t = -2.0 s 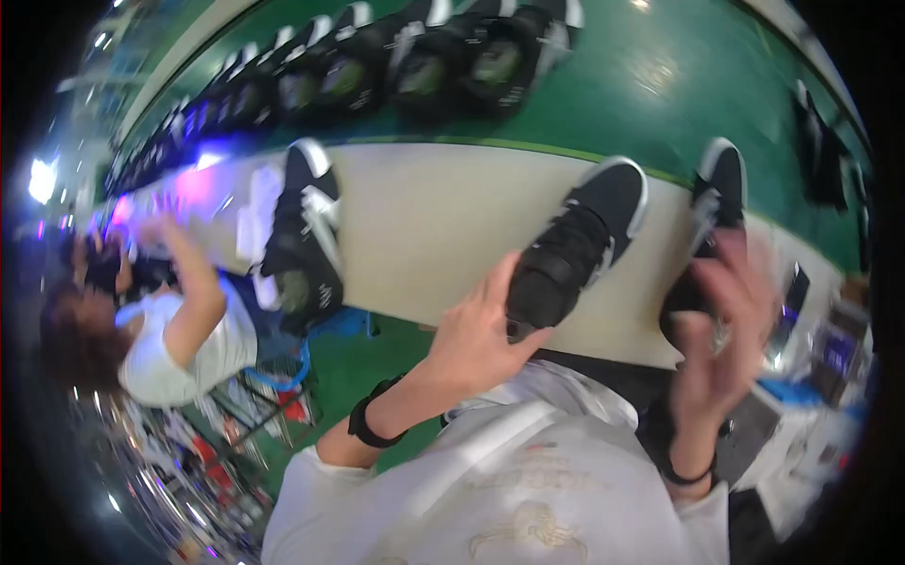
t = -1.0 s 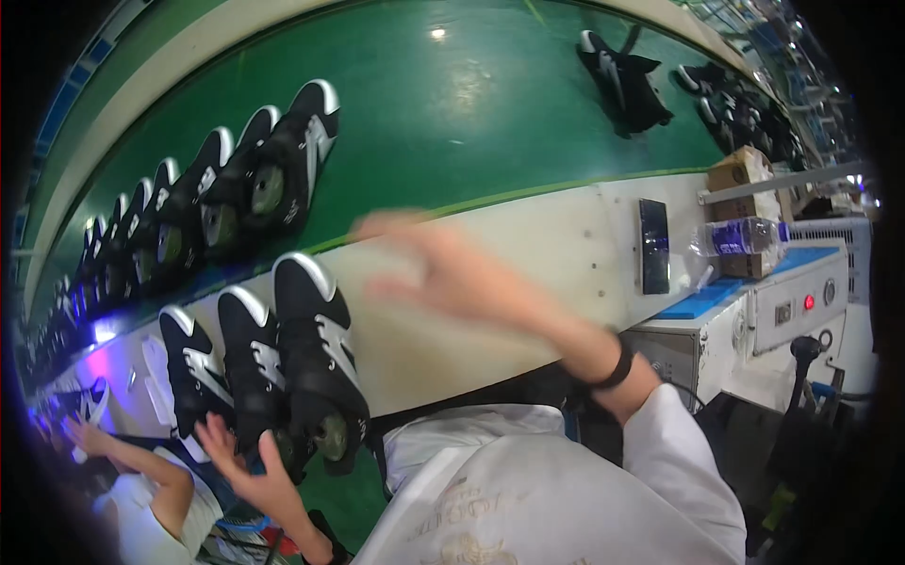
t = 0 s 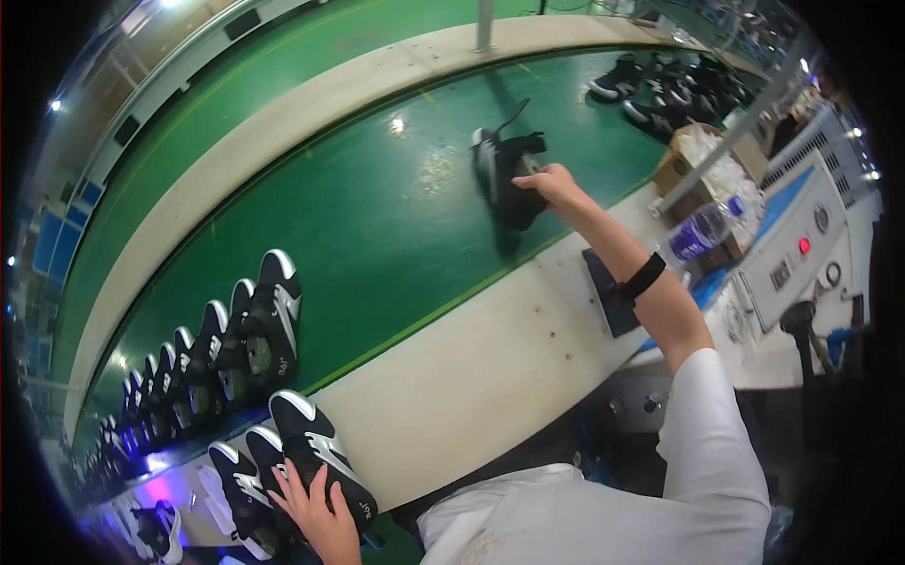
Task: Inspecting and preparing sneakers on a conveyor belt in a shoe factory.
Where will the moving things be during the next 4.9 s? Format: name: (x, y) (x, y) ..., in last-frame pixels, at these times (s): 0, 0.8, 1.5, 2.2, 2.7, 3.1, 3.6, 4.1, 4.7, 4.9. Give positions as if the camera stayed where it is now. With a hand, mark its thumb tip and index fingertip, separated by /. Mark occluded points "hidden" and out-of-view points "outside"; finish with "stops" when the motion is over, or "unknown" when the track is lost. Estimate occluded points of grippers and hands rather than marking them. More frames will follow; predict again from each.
black and silver sneaker: (512, 177) (428, 408) (427, 404) (426, 398) (427, 426) (439, 422) (456, 421) (446, 417) (364, 442) (369, 444)
left hand: (327, 491)/(316, 473) (436, 458)/(384, 413) (399, 456)/(381, 432) (434, 464)/(408, 439) (445, 480)/(432, 466) (456, 473)/(443, 466) (453, 481)/(439, 475) (350, 516)/(332, 503) (287, 521)/(252, 508) (288, 521)/(254, 506)
right hand: (512, 180)/(524, 183) (409, 468)/(403, 448) (439, 451)/(426, 418) (434, 451)/(433, 444) (455, 408)/(442, 421) (474, 412)/(476, 421) (471, 467)/(486, 492) (486, 415)/(473, 374) (393, 471)/(357, 431) (399, 470)/(365, 431)

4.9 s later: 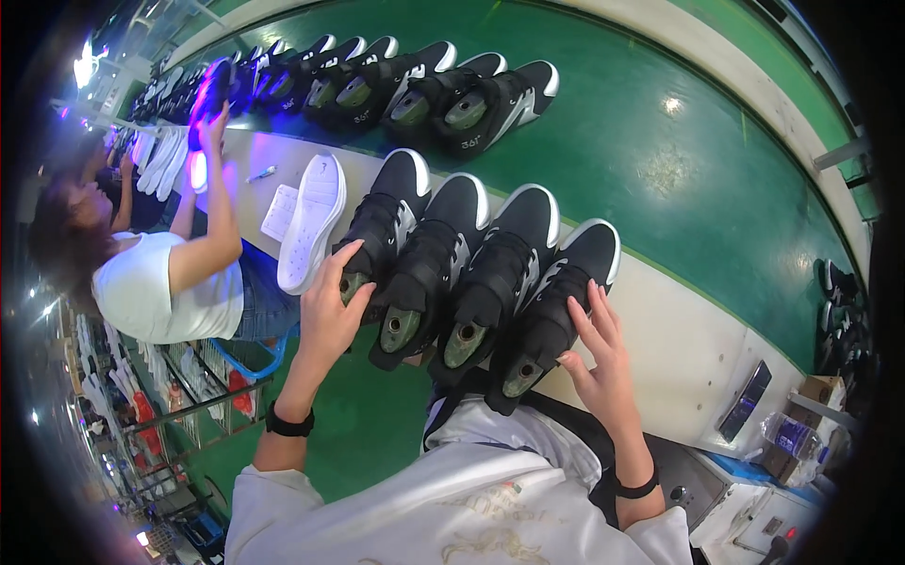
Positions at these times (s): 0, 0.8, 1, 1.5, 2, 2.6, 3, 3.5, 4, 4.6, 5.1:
black and silver sneaker: (382, 222) (406, 238) (406, 238) (406, 238) (406, 238) (406, 238) (364, 252) (367, 253) (351, 257) (374, 245) (379, 238)
black and silver sneaker: (431, 266) (431, 266) (431, 266) (431, 266) (431, 266) (431, 266) (431, 266) (414, 283) (414, 277) (419, 279) (422, 275)
left hand: (368, 286)/(355, 241) (366, 279)/(386, 246) (462, 338)/(488, 302) (495, 287)/(490, 278) (515, 283)/(505, 282) (370, 267)/(395, 233) (350, 257)/(360, 232) (364, 232)/(369, 227) (318, 241)/(348, 224) (366, 227)/(364, 227) (354, 253)/(355, 246)
right hand: (551, 356)/(568, 299) (590, 340)/(612, 308) (552, 364)/(584, 314) (554, 307)/(555, 319) (565, 304)/(553, 311) (548, 336)/(554, 315) (397, 303)/(403, 275) (398, 265)/(415, 252) (394, 252)/(411, 255) (395, 251)/(420, 253) (407, 231)/(423, 249)

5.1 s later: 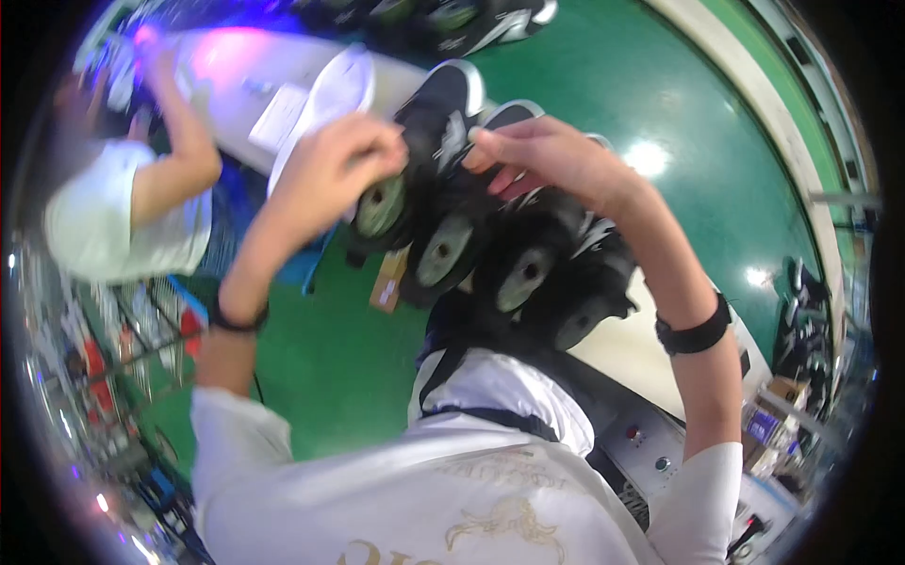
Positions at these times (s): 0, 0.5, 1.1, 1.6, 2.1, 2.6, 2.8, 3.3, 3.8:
black and silver sneaker: (421, 148) (418, 130) stops
black and silver sneaker: (470, 198) (482, 172) stops
black and silver sneaker: hidden (807, 337) (778, 319) (785, 299) (773, 255) (777, 290) (709, 316) (694, 320) (682, 322)
left hand: (388, 160)/(389, 153) (574, 312)/(597, 261) (573, 309)/(595, 278) (559, 305)/(590, 280) (575, 295)/(608, 265) (645, 381)/(679, 350) (677, 399)/(671, 306) (621, 383)/(629, 307) (617, 349)/(656, 336)
right hand: (472, 141)/(472, 169) (761, 225)/(759, 226) (792, 322)/(794, 349) (795, 294)/(797, 301) (760, 230)/(753, 241) (774, 300)/(764, 291) (687, 369)/(702, 346) (649, 353)/(662, 334) (637, 378)/(673, 354)

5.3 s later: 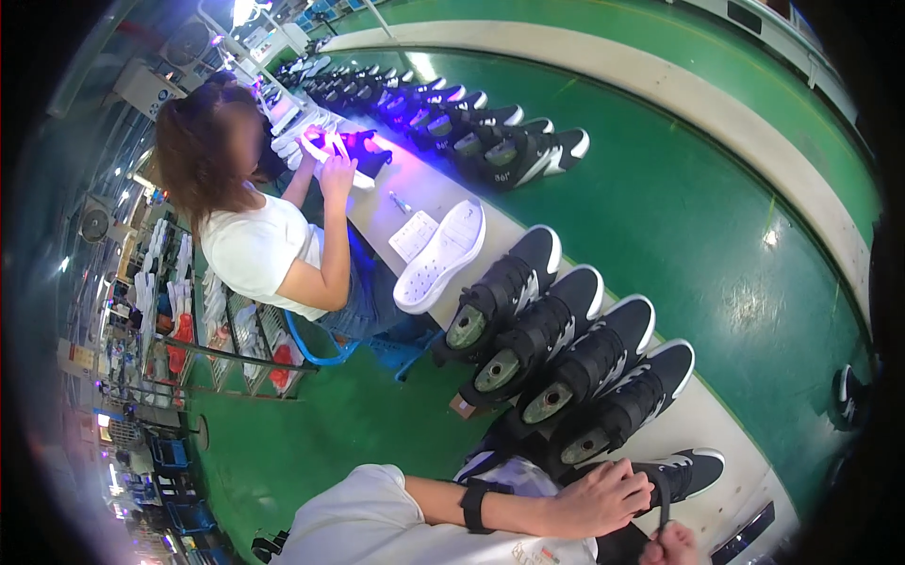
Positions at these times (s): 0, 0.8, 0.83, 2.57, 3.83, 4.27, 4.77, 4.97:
black and silver sneaker: (658, 487) (664, 434) stops
black and silver sneaker: (846, 398) (846, 398) (846, 398) outside (687, 496) (696, 491) (679, 501) (679, 501)
left hand: (627, 513)/(641, 497) (610, 474)/(632, 461) (608, 475)/(631, 462) (666, 518)/(668, 530) (636, 537)/(681, 472) (648, 536)/(690, 470) (653, 506)/(685, 494) (645, 498)/(676, 497)
right hand: (660, 526)/(651, 536) (800, 384)/(811, 382) (806, 381)/(821, 378) unknown

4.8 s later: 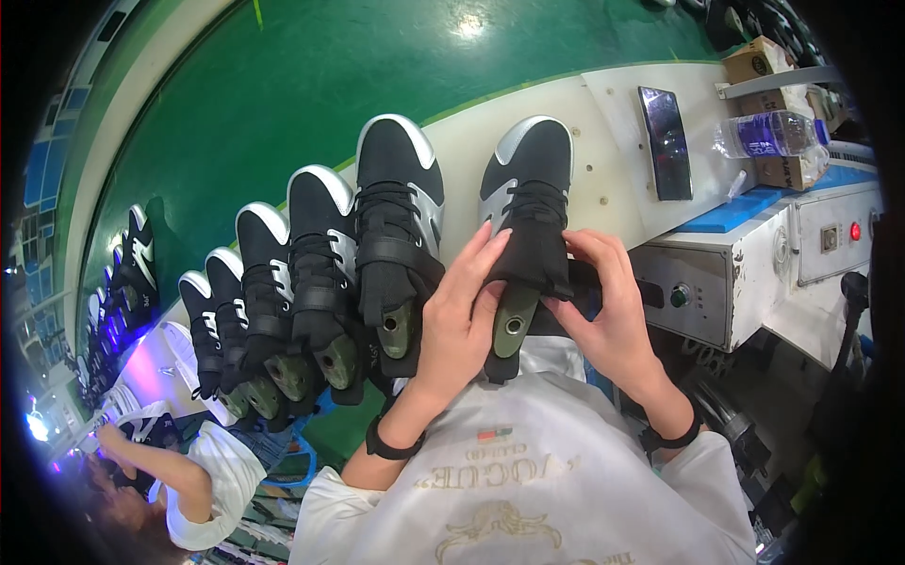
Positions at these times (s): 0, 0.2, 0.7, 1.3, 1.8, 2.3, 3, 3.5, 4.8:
black and silver sneaker: (397, 237) (397, 237) (397, 237) (397, 237) (397, 237) (397, 237) (408, 207) (523, 86) (366, 39)
black and silver sneaker: (527, 233) (525, 237) (526, 226) (537, 257) (558, 254) (561, 230) (554, 264) (477, 230) (314, 75)
left hand: (498, 284)/(505, 236) (482, 287)/(501, 250) (518, 333)/(543, 286) (526, 330)/(532, 292) (537, 326)/(542, 309) (532, 311)/(534, 294) (534, 329)/(540, 273) (464, 327)/(435, 281) (430, 308)/(441, 291)
right hand: (556, 301)/(567, 235) (559, 303)/(567, 260) (578, 308)/(562, 286) (588, 287)/(586, 260) (491, 278)/(489, 266) (475, 263)/(474, 258) (408, 291)/(374, 261) (540, 68)/(521, 34) (336, 42)/(349, 1)

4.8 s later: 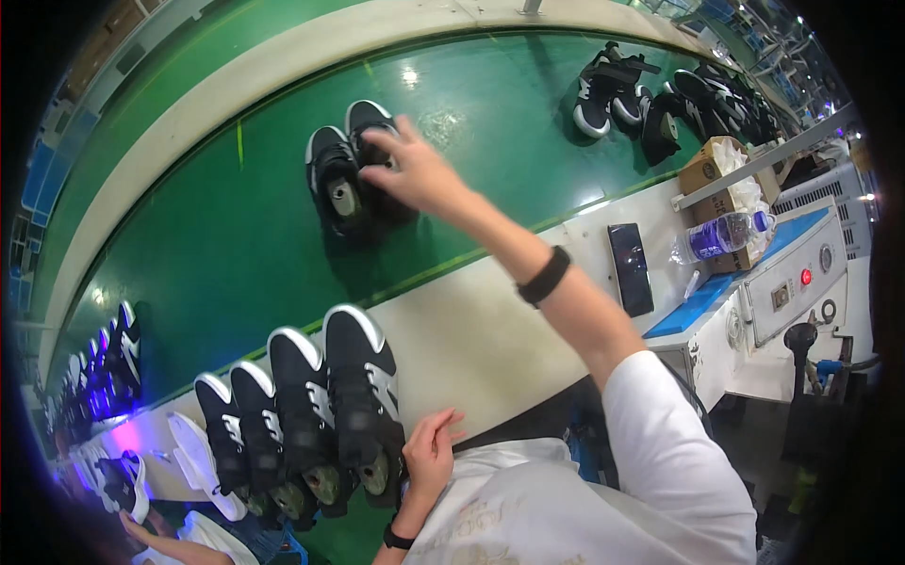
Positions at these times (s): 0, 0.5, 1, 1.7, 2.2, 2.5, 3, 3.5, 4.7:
black and silver sneaker: (598, 93) (602, 85) (494, 131) (506, 405) (503, 403) (493, 405) (495, 394) (499, 390) (499, 404)
left hand: (441, 424)/(451, 410) (441, 433)/(450, 414) (448, 424)/(458, 408) (489, 427)/(483, 397) (481, 419)/(477, 412) (515, 472)/(518, 454) (526, 438)/(518, 414) (505, 428)/(506, 416) (531, 426)/(522, 417)
right hand: (365, 178)/(377, 136) (568, 117)/(612, 112) (486, 153)/(509, 131) (564, 390)/(502, 377) (566, 391)/(505, 389) (551, 408)/(497, 390) (525, 419)/(506, 398) (601, 396)/(572, 412) (469, 385)/(477, 373)

